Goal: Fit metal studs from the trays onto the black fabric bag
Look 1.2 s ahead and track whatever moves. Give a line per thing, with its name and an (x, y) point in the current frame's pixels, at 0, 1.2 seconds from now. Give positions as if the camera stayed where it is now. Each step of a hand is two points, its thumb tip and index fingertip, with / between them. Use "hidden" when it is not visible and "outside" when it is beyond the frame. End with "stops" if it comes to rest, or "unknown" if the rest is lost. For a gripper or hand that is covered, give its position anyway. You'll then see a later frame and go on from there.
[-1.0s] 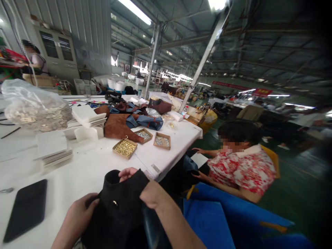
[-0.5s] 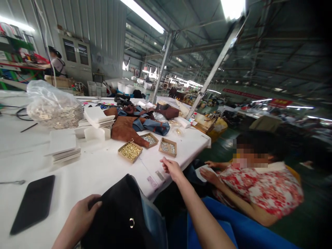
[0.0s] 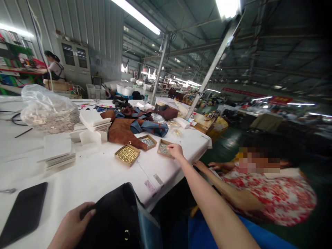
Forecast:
black fabric bag: (118, 223) outside
left hand: (96, 208)/(97, 207) (87, 214)/(93, 210)
right hand: (168, 148)/(168, 148) (125, 222)/(124, 204)

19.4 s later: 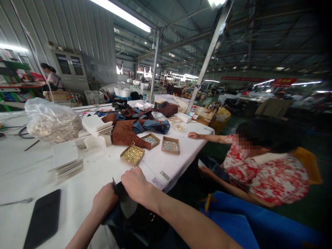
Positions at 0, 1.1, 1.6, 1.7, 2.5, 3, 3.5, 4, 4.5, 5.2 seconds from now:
black fabric bag: (143, 221) (139, 214) (143, 224) (140, 232) outside outside outside outside outside (134, 247)
small gold metal stud: hidden hidden (134, 151) (128, 164) (120, 221) (119, 222) (119, 222) hidden hidden hidden
left hand: (116, 192)/(115, 192) (112, 198)/(117, 194) (117, 206)/(120, 201) (117, 213)/(122, 207) (116, 241)/(123, 227) (115, 244)/(122, 230) (117, 241)/(121, 229) (115, 226)/(119, 212) (120, 227)/(116, 189) (108, 206)/(104, 186)

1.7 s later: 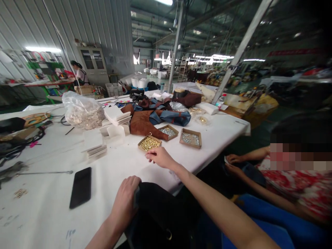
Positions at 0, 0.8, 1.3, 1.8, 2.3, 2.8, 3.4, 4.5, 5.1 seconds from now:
black fabric bag: (158, 218) (153, 247) outside (153, 246) (151, 246) (153, 245) (152, 229) (145, 228) (144, 232)
small gold metal stud: (146, 154) (139, 204) (138, 205) (139, 205) hidden hidden hidden hidden hidden
left hand: (136, 197)/(141, 192) (136, 221)/(142, 211) (136, 223)/(141, 213) (137, 222)/(140, 211) (135, 208)/(138, 196) (139, 209)/(135, 175) (128, 189)/(125, 171) (125, 193)/(130, 186) (129, 199)/(121, 190)
right hand: (147, 156)/(146, 158) (144, 201)/(137, 204) (144, 204)/(137, 207) (143, 205)/(139, 207) (134, 224)/(139, 188) (152, 193)/(143, 183) (138, 190)/(139, 182) (131, 193)/(127, 186) (133, 191)/(132, 186)

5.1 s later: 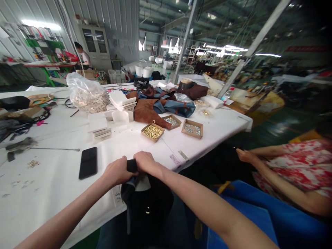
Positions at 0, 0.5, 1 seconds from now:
left hand: (134, 173)/(127, 166) (126, 173)/(127, 172) unknown

